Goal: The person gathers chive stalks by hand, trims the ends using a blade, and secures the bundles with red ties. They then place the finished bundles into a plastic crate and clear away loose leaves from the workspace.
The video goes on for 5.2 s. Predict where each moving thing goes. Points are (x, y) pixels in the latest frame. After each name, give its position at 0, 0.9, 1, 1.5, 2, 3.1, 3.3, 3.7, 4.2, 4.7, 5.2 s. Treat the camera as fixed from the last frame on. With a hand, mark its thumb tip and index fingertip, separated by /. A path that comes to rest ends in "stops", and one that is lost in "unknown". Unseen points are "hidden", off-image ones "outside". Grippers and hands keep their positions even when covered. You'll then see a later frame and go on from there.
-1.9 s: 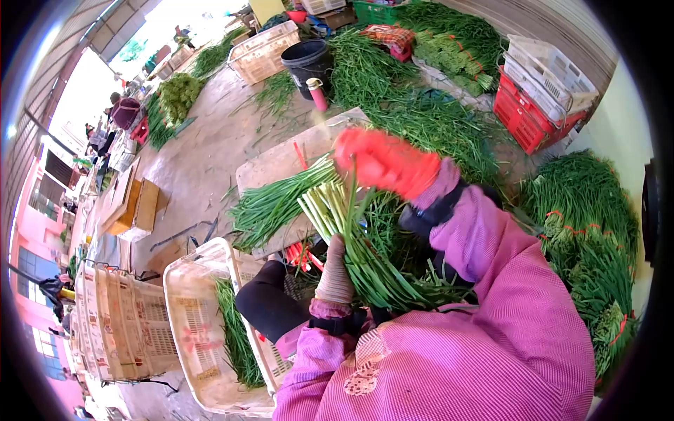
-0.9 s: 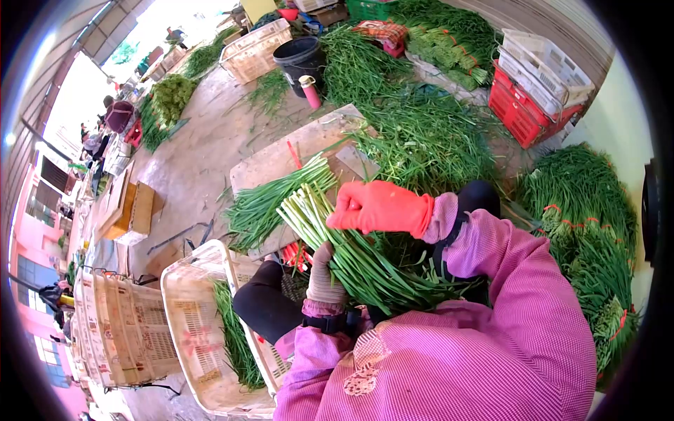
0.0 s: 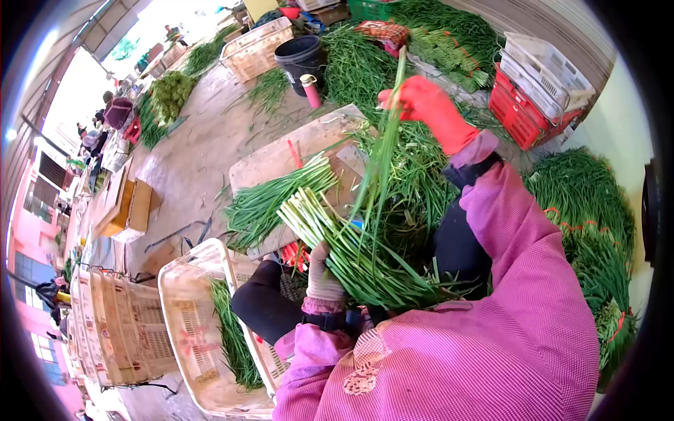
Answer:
single chive stalk: hidden hidden hidden hidden hidden hidden (391, 227) (409, 135) hidden hidden hidden
right hand: (400, 88)/(396, 92) (334, 205)/(336, 199) (328, 200)/(337, 192) (337, 198)/(337, 204) (329, 207)/(344, 188) (333, 227)/(336, 218) (339, 216)/(337, 220) (361, 105)/(344, 107) (336, 232)/(318, 217) (328, 213)/(321, 206) (371, 68)/(369, 49)

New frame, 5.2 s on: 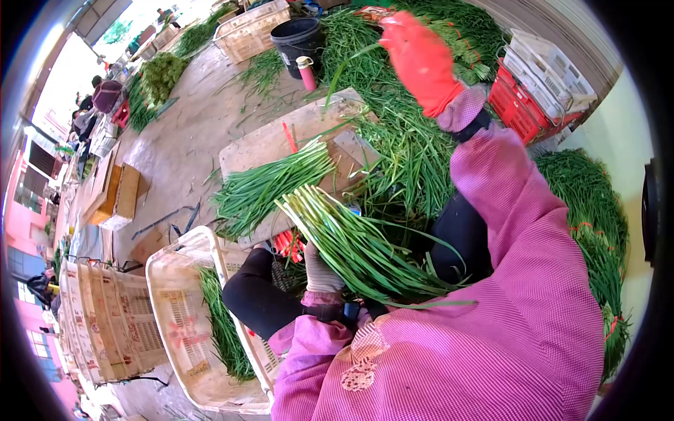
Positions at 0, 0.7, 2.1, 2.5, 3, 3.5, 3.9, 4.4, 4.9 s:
left hand: (317, 229)/(339, 215) (317, 242)/(344, 231) (321, 229)/(344, 220) (321, 230)/(346, 221) (317, 234)/(343, 221) (314, 234)/(336, 218) (321, 234)/(349, 227) (337, 235)/(351, 223) (319, 241)/(340, 223)
right hand: (382, 50)/(383, 30) (314, 215)/(321, 207) (375, 87)/(371, 102) (339, 224)/(355, 214) (350, 200)/(355, 205) (394, 88)/(405, 81) (334, 227)/(350, 228) (374, 97)/(363, 110) (342, 217)/(344, 199)

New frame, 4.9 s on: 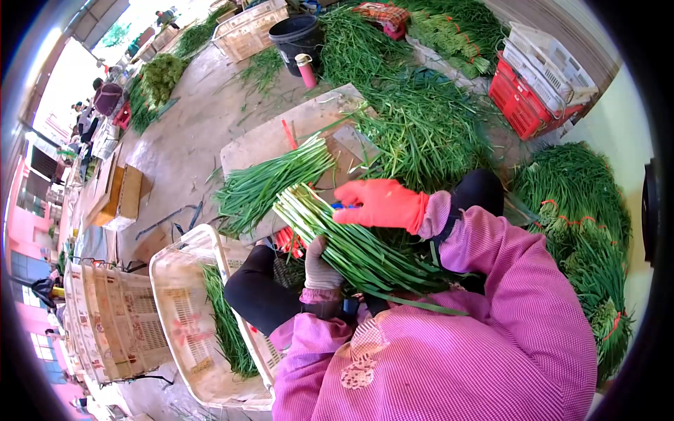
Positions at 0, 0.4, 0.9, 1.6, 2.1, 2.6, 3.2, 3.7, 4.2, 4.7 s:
bunch of green chives: (345, 244) (348, 245) (341, 247) (330, 242) (327, 237) (330, 244) (330, 248) (331, 247) (340, 249) (343, 249)
left hand: (317, 236)/(339, 218) (321, 238)/(343, 218) (312, 238)/(333, 217) (299, 230)/(315, 214) (302, 231)/(317, 217) (309, 238)/(324, 220) (314, 241)/(327, 222) (315, 241)/(331, 227) (324, 238)/(336, 222) (330, 239)/(343, 230)
right hand: (340, 211)/(342, 194) (333, 199)/(342, 196) (345, 144)/(340, 149) (321, 233)/(323, 228) (330, 227)/(331, 211) (334, 225)/(330, 225) (312, 213)/(328, 206) (320, 211)/(320, 212) (299, 212)/(296, 185) (311, 213)/(315, 199)

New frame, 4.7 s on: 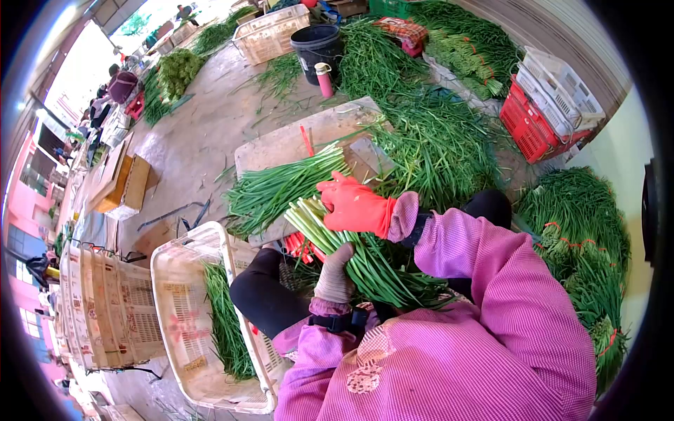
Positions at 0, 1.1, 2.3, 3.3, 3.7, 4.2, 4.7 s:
bunch of green chives: (358, 256) (360, 252) (288, 211) (259, 204) (260, 203) (225, 210) (220, 220)
left hand: (347, 245)/(359, 237) (350, 243)/(368, 237) (199, 203)/(211, 194) (193, 204)/(208, 196) (186, 207)/(199, 200) (155, 249)/(161, 237) (136, 262)/(139, 244)
right hand: (330, 219)/(334, 206) (366, 107)/(363, 84) (388, 225)/(380, 230) (482, 106)/(485, 134) (472, 138)/(475, 164) (566, 89)/(566, 97) (428, 61)/(437, 49)

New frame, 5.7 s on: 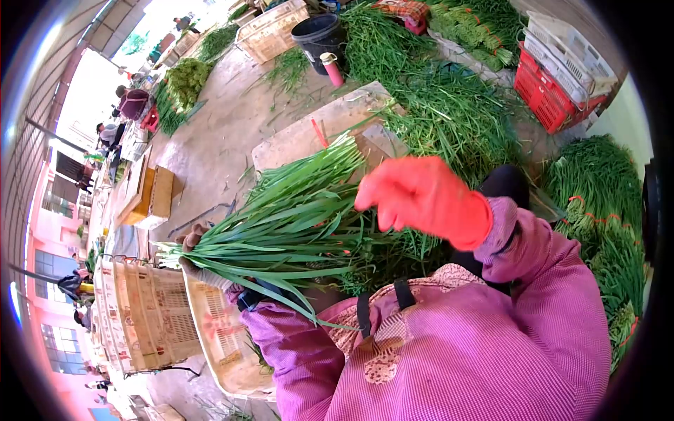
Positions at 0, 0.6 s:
left hand: (182, 257)/(182, 236) (189, 254)/(195, 232)
right hand: (371, 190)/(374, 200) (332, 239)/(330, 250)

